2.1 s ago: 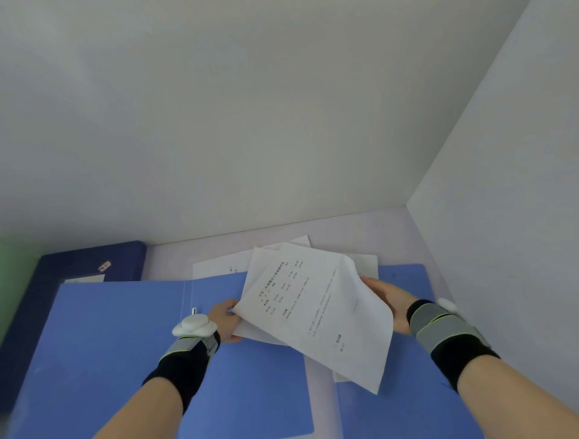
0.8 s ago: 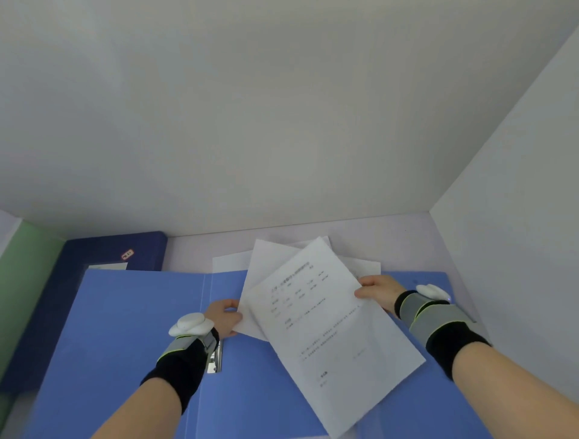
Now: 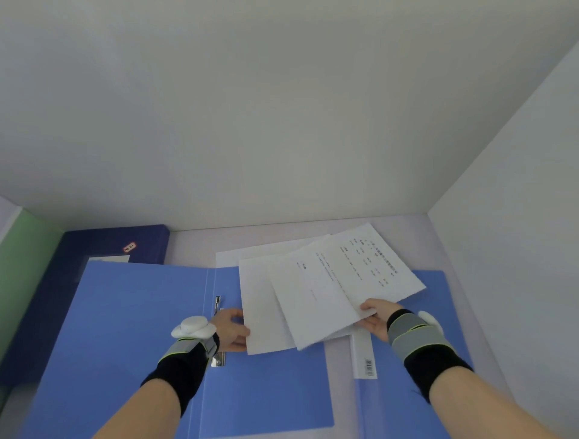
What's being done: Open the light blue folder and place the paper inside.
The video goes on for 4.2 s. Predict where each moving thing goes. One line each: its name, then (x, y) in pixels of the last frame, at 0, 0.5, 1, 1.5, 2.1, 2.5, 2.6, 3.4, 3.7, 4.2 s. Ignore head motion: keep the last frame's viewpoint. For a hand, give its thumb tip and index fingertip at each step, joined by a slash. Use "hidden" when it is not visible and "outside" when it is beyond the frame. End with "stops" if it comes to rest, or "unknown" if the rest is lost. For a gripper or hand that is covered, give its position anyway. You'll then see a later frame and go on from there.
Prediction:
stack of white printed papers: (267, 308) (301, 296) (266, 263) (240, 276) (240, 286) (253, 301) (257, 305) (266, 309) (262, 304) (260, 292)
white printed worksheet: (342, 282) (303, 296) (266, 265) (240, 276) (240, 286) (253, 301) (257, 305) hidden hidden hidden
white worksheet with printed table: hidden hidden hidden (322, 277) (309, 235) (305, 199) (308, 195) (254, 309) hidden hidden
left hand: (250, 333)/(253, 319) (245, 312)/(241, 304) (205, 269)/(207, 256) (173, 285)/(172, 272) (173, 301)/(174, 288) (188, 317)/(186, 301) (194, 319)/(192, 305) (204, 309)/(194, 301) (199, 306)/(192, 285) (187, 300)/(191, 273)
right hand: (361, 311)/(361, 304) (308, 327)/(311, 348) (317, 290)/(323, 296) (322, 265)/(339, 248) (342, 212)/(341, 211) (350, 176)/(350, 168) (361, 169)/(360, 165) (319, 283)/(321, 278) (316, 289)/(319, 283) (316, 284)/(332, 255)

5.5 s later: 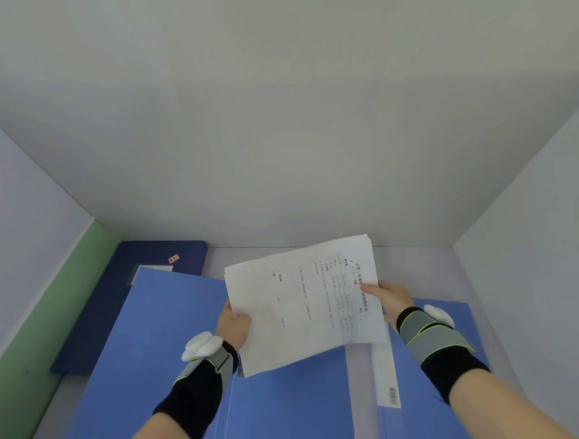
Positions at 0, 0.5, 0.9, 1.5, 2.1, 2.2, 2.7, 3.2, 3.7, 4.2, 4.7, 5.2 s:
stack of white printed papers: (306, 303) (305, 297) (328, 284) (315, 279) (315, 279) (314, 271) (300, 312) (304, 344) (299, 357) stops
left hand: (245, 317)/(244, 298) (267, 338)/(270, 322) (260, 324)/(250, 305) (268, 285)/(280, 269) (267, 294)/(277, 279) (265, 288)/(276, 272) (238, 310)/(243, 297) (231, 329)/(234, 312) (234, 325)/(242, 309) (234, 326)/(247, 311) (244, 319)/(246, 314) (241, 332)/(243, 331)
right hand: (360, 287)/(361, 287) (337, 301)/(337, 291) (355, 287)/(354, 274) (343, 281)/(338, 269) (343, 291)/(337, 280) (342, 284)/(337, 276) (331, 309)/(326, 304) (330, 342)/(331, 338) (324, 351)/(324, 347) (324, 355)/(325, 350) stops

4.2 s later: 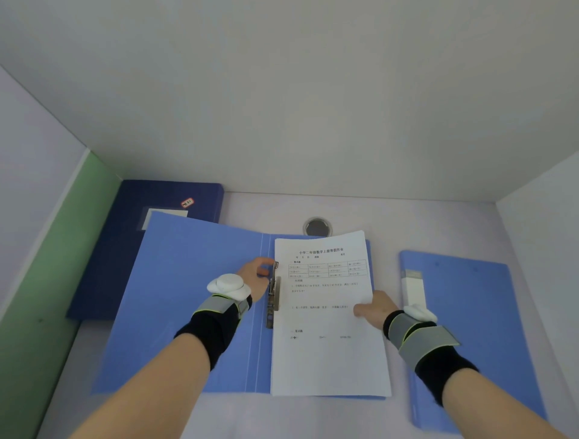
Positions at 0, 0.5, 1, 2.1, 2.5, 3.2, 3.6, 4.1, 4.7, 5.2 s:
light blue clip folder with small label: (252, 310) (252, 310) (252, 310) (252, 310) (252, 310) (252, 310) (252, 310) (252, 310) (247, 314) (241, 318)
left hand: (260, 278)/(272, 263) (272, 272)/(274, 267) (271, 286)/(273, 285) (272, 308)/(252, 307) (275, 315)/(247, 298) (276, 314)/(253, 301) (271, 306)/(257, 307) (230, 294)/(227, 297) (169, 276)/(153, 240) (141, 245)/(134, 208)
right hand: (355, 311)/(354, 304) (356, 310)/(354, 303) (354, 312)/(353, 304) (351, 312)/(359, 302) (351, 314)/(360, 303) (352, 314)/(358, 303) (352, 310)/(361, 308) (329, 300)/(336, 289) (297, 302)/(291, 279) (285, 304)/(287, 282)

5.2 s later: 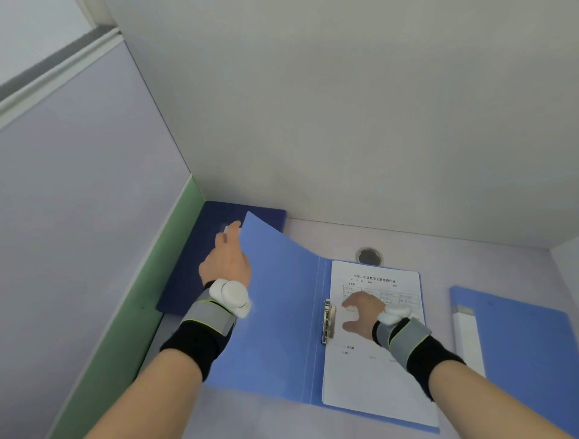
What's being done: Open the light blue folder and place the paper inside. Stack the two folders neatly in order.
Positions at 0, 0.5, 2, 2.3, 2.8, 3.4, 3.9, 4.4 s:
light blue clip folder with small label: (309, 326) (338, 343) (369, 326) (349, 281) (266, 263) (233, 262) (229, 259) (229, 259)
left hand: (234, 253)/(233, 223) (351, 245)/(340, 226) (335, 284)/(324, 278) (310, 252)/(300, 246) (236, 232)/(223, 229) (216, 244)/(212, 227) (240, 244)/(239, 229) (355, 261)/(357, 245)
right hand: (342, 322)/(343, 303) (361, 256)/(354, 262) (413, 319)/(423, 308) (393, 285)/(397, 282) (320, 272)/(314, 262) (278, 267)/(277, 256) (284, 255)/(291, 245) (370, 267)/(382, 250)

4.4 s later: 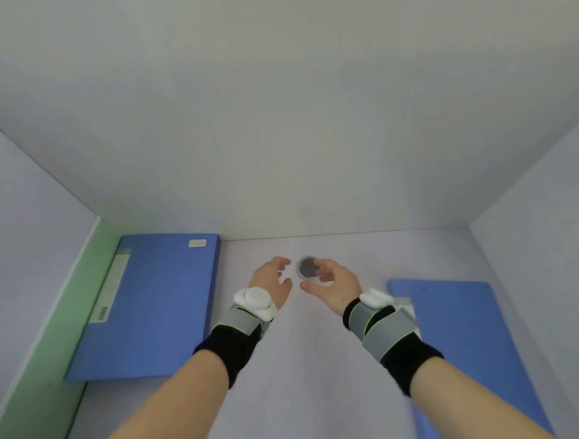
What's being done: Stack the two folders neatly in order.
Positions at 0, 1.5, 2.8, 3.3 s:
light blue folder with two rivets: (461, 348) (399, 333) (195, 305) (181, 307)
left hand: (288, 278)/(289, 261) (376, 307)/(363, 296) (125, 283)/(112, 268) (131, 271)/(120, 250)
right hand: (300, 283)/(313, 261) (461, 323)/(476, 317) (216, 299)/(223, 290) (192, 298)/(200, 301)

